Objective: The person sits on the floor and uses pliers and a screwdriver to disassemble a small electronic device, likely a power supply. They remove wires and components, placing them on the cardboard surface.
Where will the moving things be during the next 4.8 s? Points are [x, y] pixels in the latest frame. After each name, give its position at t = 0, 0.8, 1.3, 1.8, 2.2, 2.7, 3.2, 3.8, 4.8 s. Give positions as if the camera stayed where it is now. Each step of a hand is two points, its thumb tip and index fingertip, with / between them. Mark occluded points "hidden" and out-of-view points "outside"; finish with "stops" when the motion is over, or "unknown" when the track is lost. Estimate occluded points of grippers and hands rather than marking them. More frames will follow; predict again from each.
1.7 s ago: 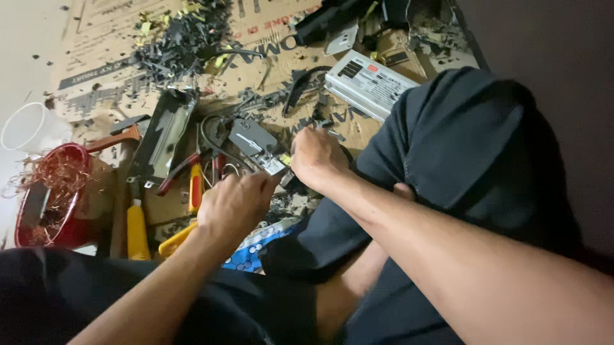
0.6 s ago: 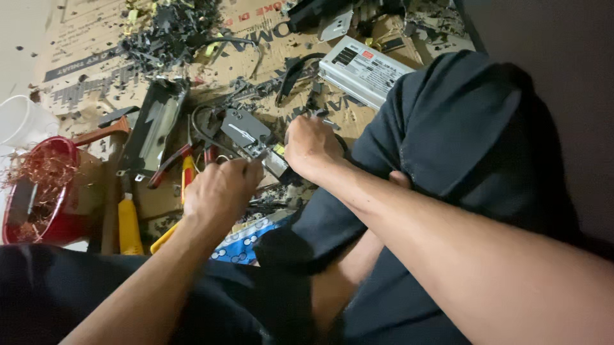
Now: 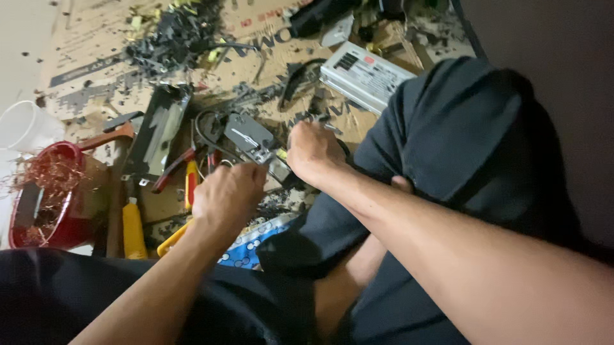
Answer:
yellow-handled knife: [209, 205] [215, 207] [213, 205] [214, 202] [221, 216] [212, 211] [210, 206] [204, 204] [206, 203]
left hand: [263, 173]/[258, 186] [264, 185]/[263, 193] [265, 174]/[262, 188] [262, 169]/[257, 186] [273, 184]/[269, 195] [267, 174]/[257, 194] [256, 173]/[251, 191] stops

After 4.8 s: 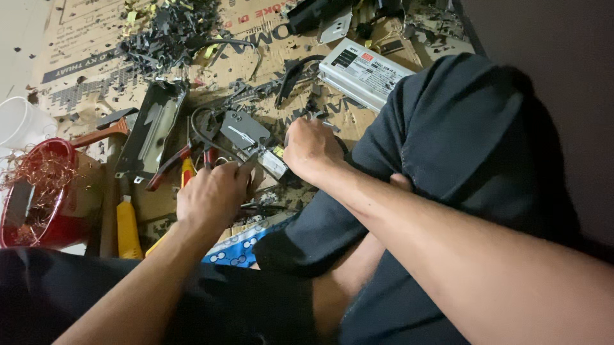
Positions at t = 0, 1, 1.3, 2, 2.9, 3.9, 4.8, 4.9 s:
yellow-handled knife: [201, 204] [210, 210] [216, 213] [207, 210] [205, 214] [216, 223] [160, 200] [161, 202]
left hand: [253, 175]/[247, 191] [259, 183]/[259, 189] [268, 178]/[264, 192] [254, 176]/[248, 194] [255, 178]/[251, 196] [276, 189]/[265, 206] [195, 190]/[186, 197] [195, 186]/[186, 194]
right hand: [296, 147]/[289, 160] [292, 150]/[293, 157] [296, 147]/[294, 164] [294, 149]/[290, 158] [293, 151]/[290, 160] [296, 147]/[295, 164] [266, 175]/[285, 150] [265, 172]/[285, 148]

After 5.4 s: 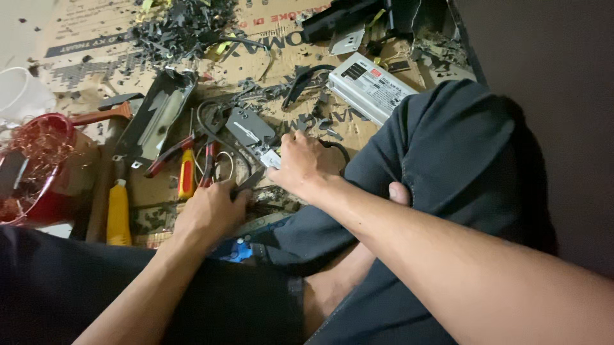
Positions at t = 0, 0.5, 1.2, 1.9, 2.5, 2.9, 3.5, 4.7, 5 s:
dark gray potted power supply with cables: [258, 140] [256, 137] [261, 137] [260, 135] [261, 136] [259, 138] [265, 121] [254, 129] [274, 120]
yellow-handled knife: [209, 214] [214, 213] [214, 213] [211, 196] [173, 192] [166, 192] stops
left hand: [250, 194]/[240, 201] [256, 200]/[246, 204] [256, 194]/[248, 204] [243, 180]/[236, 184] [219, 175]/[209, 165] [242, 193]/[228, 173] [246, 197]/[234, 183] [265, 183]/[251, 166] [250, 185]/[247, 181]
right hand: [270, 168]/[285, 146] [271, 166]/[286, 134] [271, 164]/[288, 136] [272, 167]/[289, 140] [271, 167]/[289, 145] [273, 167]/[291, 145] [263, 141]/[288, 143] [264, 129]/[264, 140] [300, 127]/[315, 136]

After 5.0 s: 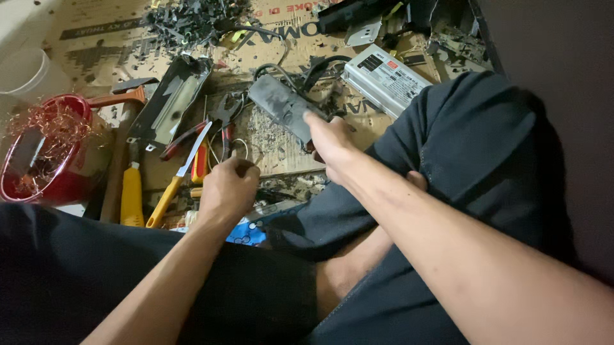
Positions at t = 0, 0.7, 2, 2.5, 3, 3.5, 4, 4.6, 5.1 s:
dark gray potted power supply with cables: [288, 109] [265, 129] [267, 124] [266, 130] [267, 122] [273, 114] [272, 121] [274, 121] [274, 117]
wooden-handled screwdriver: [213, 193] [222, 171] [256, 165] [258, 172] [265, 183] [246, 173] [255, 170] [254, 161] [272, 170]
left hand: [262, 173]/[259, 169] [245, 166]/[242, 167] [261, 155]/[258, 154] [273, 168]/[275, 175] [269, 174]/[278, 188] [268, 174]/[273, 158] [275, 161]/[281, 155] [280, 159]/[289, 156] [277, 168]/[279, 155]
right hand: [314, 117]/[327, 127] [289, 163]/[296, 144] [283, 144]/[299, 130] [302, 165]/[312, 142] [280, 164]/[287, 129] [289, 137]/[297, 133] [281, 141]/[302, 147] [285, 150]/[304, 150] [288, 146]/[301, 144]

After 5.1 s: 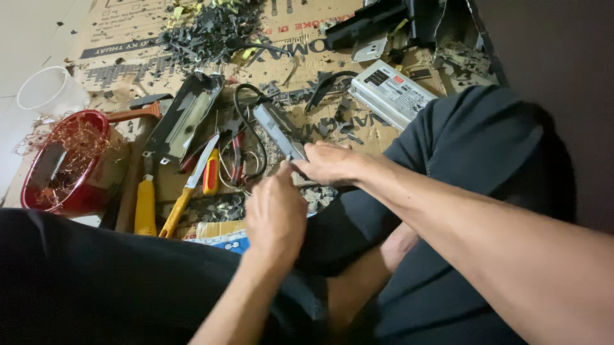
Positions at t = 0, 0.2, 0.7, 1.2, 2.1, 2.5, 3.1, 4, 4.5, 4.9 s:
wooden-handled screwdriver: [279, 187] [264, 177] [281, 187] [287, 188] [264, 181] [269, 183] [288, 187] [259, 174] [266, 174] [270, 179]
left hand: [283, 184]/[286, 170] [278, 175]/[286, 166] [293, 173]/[284, 163] [284, 173]/[274, 163] [276, 171]/[279, 162] [291, 180]/[292, 167] [299, 169]/[291, 153] [280, 172]/[288, 163] [281, 182]/[294, 180] [285, 173]/[299, 174]
right hand: [295, 161]/[307, 158] [294, 167]/[307, 154] [294, 169]/[304, 146] [293, 163]/[304, 149] [296, 167]/[307, 161] [295, 168]/[305, 149] [295, 166]/[307, 148] [292, 168]/[310, 157] [293, 164]/[311, 171] [296, 159]/[317, 171]

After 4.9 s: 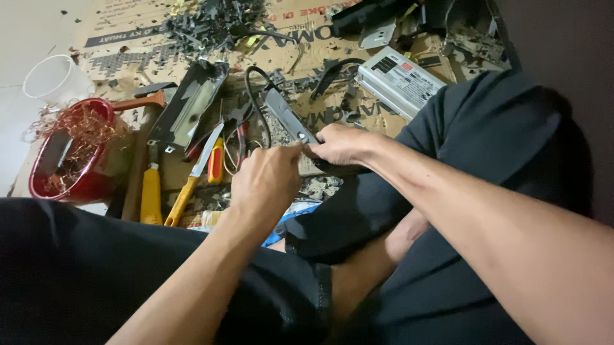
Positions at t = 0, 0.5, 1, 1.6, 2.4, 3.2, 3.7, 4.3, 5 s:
dark gray potted power supply with cables: [292, 121] [281, 118] [290, 123] [287, 136] [278, 122] [275, 125] [278, 133] [288, 125] [284, 133]
wooden-handled screwdriver: [275, 167] [287, 158] [274, 164] [289, 177] [275, 168] [265, 178] [266, 181] [242, 181] [242, 181]
left hand: [291, 160]/[305, 163] [303, 143]/[311, 141] [295, 155]/[299, 149] [308, 155]/[302, 175] [288, 130]/[281, 146] [272, 138]/[273, 156] [278, 152]/[279, 167] [222, 179]/[207, 187] [228, 133]/[227, 148]
right hand: [302, 148]/[323, 161] [295, 150]/[317, 160] [300, 150]/[317, 153] [332, 134]/[328, 137] [316, 131]/[323, 137] [309, 123]/[310, 133] [308, 147]/[313, 153] [330, 130]/[330, 145] [323, 148]/[327, 152]

